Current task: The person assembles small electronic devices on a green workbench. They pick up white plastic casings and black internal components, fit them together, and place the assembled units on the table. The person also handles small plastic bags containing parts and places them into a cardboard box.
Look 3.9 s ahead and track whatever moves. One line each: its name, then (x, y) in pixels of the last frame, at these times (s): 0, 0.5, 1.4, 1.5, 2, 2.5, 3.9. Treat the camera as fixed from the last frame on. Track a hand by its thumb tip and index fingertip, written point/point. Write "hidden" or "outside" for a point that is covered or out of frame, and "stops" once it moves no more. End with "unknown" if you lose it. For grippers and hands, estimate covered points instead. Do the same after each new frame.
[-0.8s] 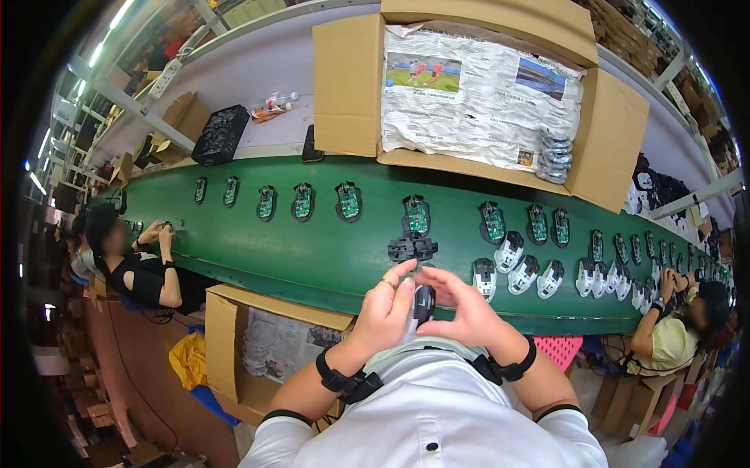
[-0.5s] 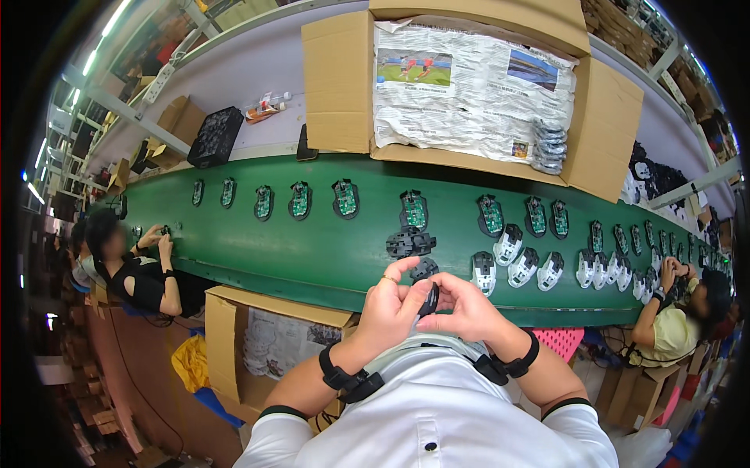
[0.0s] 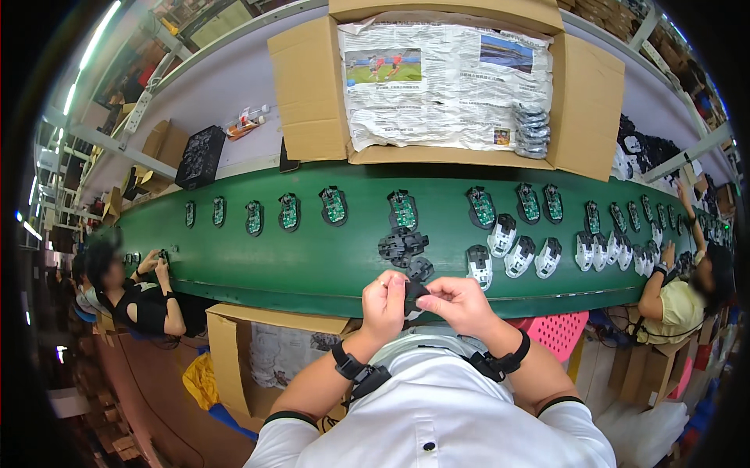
white and black mouse casing: (414, 298) (494, 241) (505, 250) stops
pile of black plastic parts: (404, 249) (409, 250) (253, 260) stops
stack of grey plastic-wrapped parts: (532, 131) (532, 131) (532, 131) (532, 131) (521, 125) (534, 114) (383, 231)
left hand: (403, 274)/(406, 287) (422, 282)/(418, 248) (350, 298)/(345, 292) (344, 296)/(341, 293) (344, 323)/(341, 320) (363, 315)/(359, 309) (357, 270)/(362, 266)
right hand: (421, 301)/(422, 298) (472, 248)/(478, 252) (472, 230)/(479, 205) (492, 188)/(503, 162) (502, 146)/(520, 114) (527, 129)/(548, 110) (366, 277)/(373, 273)

